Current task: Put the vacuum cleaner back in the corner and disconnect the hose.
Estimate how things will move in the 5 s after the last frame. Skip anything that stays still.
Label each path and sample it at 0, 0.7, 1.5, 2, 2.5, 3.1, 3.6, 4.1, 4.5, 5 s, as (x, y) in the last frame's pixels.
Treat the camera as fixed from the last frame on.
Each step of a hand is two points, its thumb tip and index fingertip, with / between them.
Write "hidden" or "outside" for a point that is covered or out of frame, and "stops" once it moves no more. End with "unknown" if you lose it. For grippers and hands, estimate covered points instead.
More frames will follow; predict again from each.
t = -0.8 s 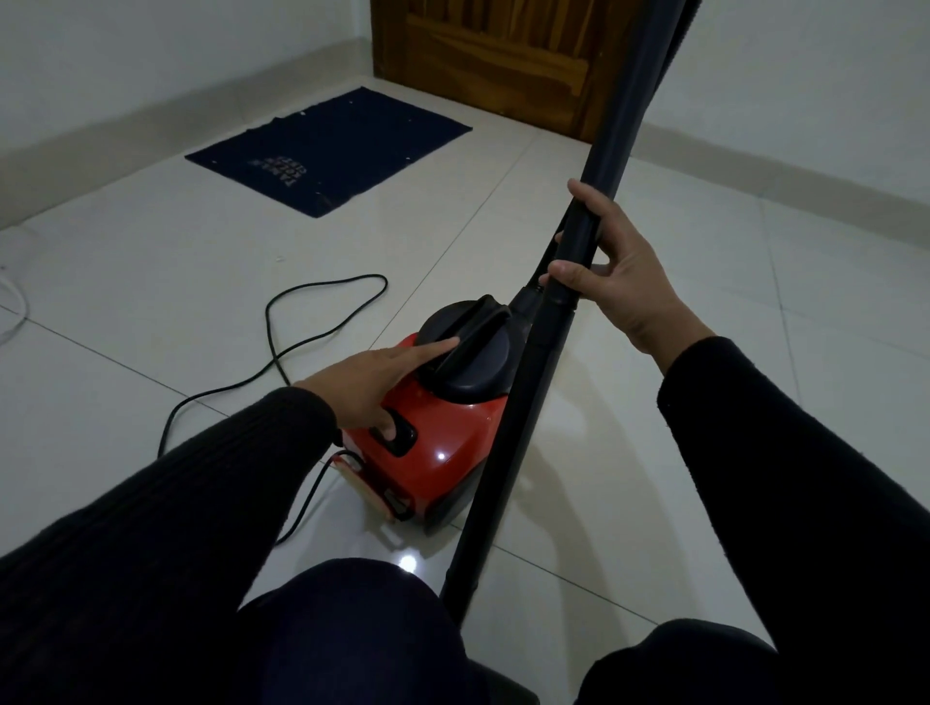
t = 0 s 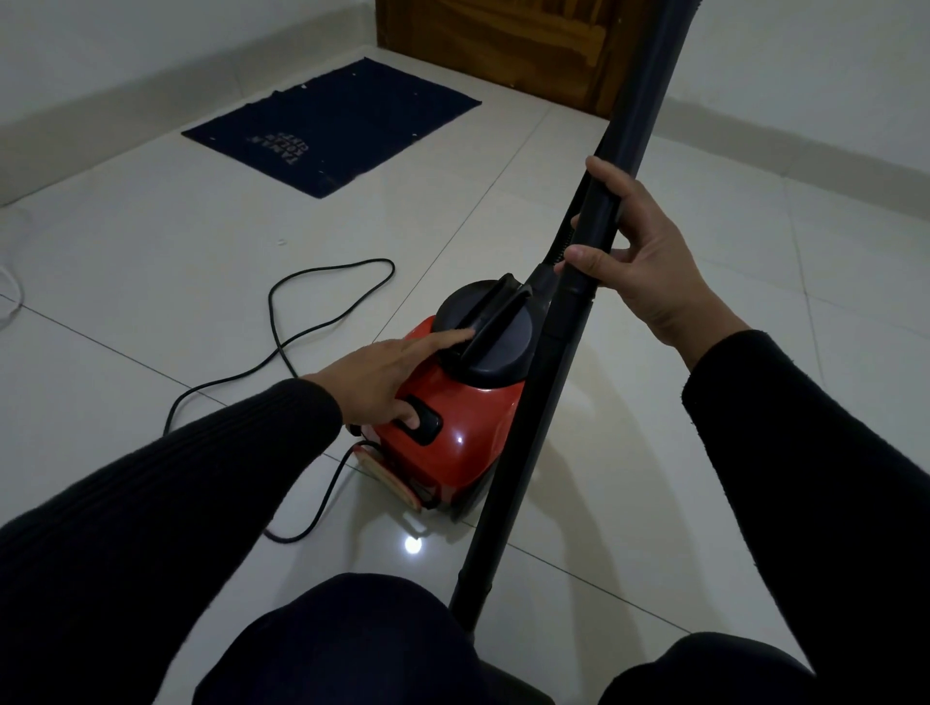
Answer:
red and black vacuum cleaner: (456, 392) (456, 392) (456, 392) (456, 392) (455, 379) (452, 228) outside outside outside outside
black vacuum wand with floor nozzle: (567, 313) (568, 315) (566, 314) (566, 316) (572, 290) (629, 22) outside outside outside outside
left hand: (414, 422)/(467, 325) (422, 416)/(442, 350) (425, 418)/(447, 349) (480, 344)/(476, 278) (488, 306)/(499, 264) (485, 93)/(485, 50) outside outside outside outside
right hand: (564, 253)/(585, 164) (565, 252)/(586, 167) (562, 255)/(584, 168) (560, 255)/(580, 169) (563, 234)/(578, 161) outside outside outside outside outside

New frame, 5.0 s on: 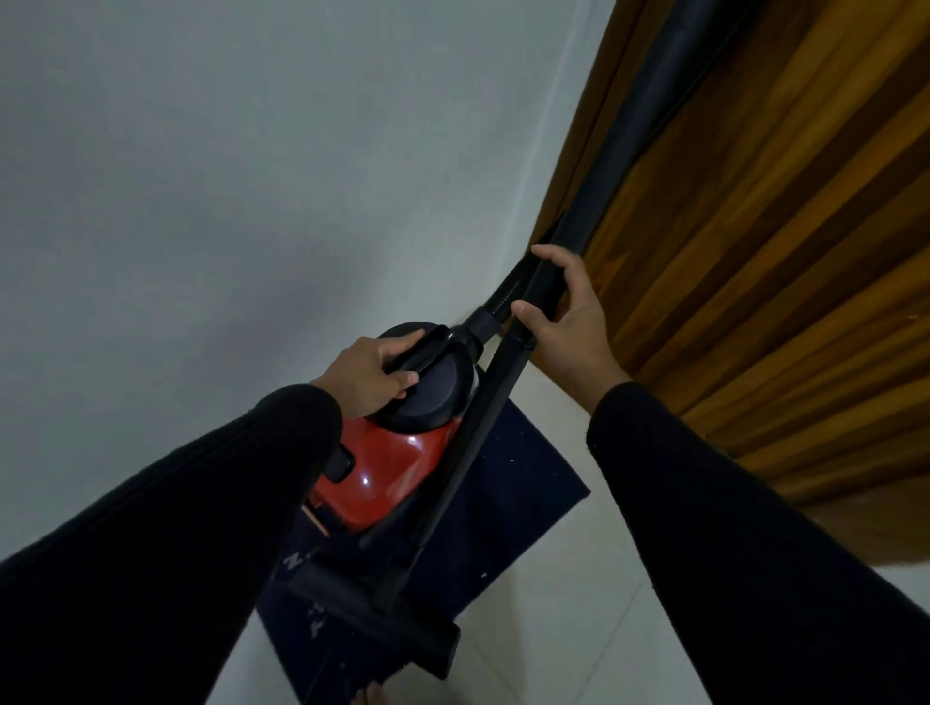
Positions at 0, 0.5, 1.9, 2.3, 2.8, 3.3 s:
red and black vacuum cleaner: (391, 433) (397, 404) (377, 437) stops
black vacuum wand with floor nozzle: (516, 346) (472, 347) (424, 380) (425, 383) (422, 385) (432, 350)
left hand: (414, 373)/(425, 326) (407, 365)/(412, 334) (381, 403)/(380, 380) (381, 404)/(380, 381) (384, 403)/(384, 376) (386, 401)/(394, 380)
right hand: (516, 306)/(528, 249) (472, 323)/(474, 292) (412, 369)/(421, 326) (412, 384)/(406, 363) (413, 381)/(414, 352) (420, 369)/(427, 336)

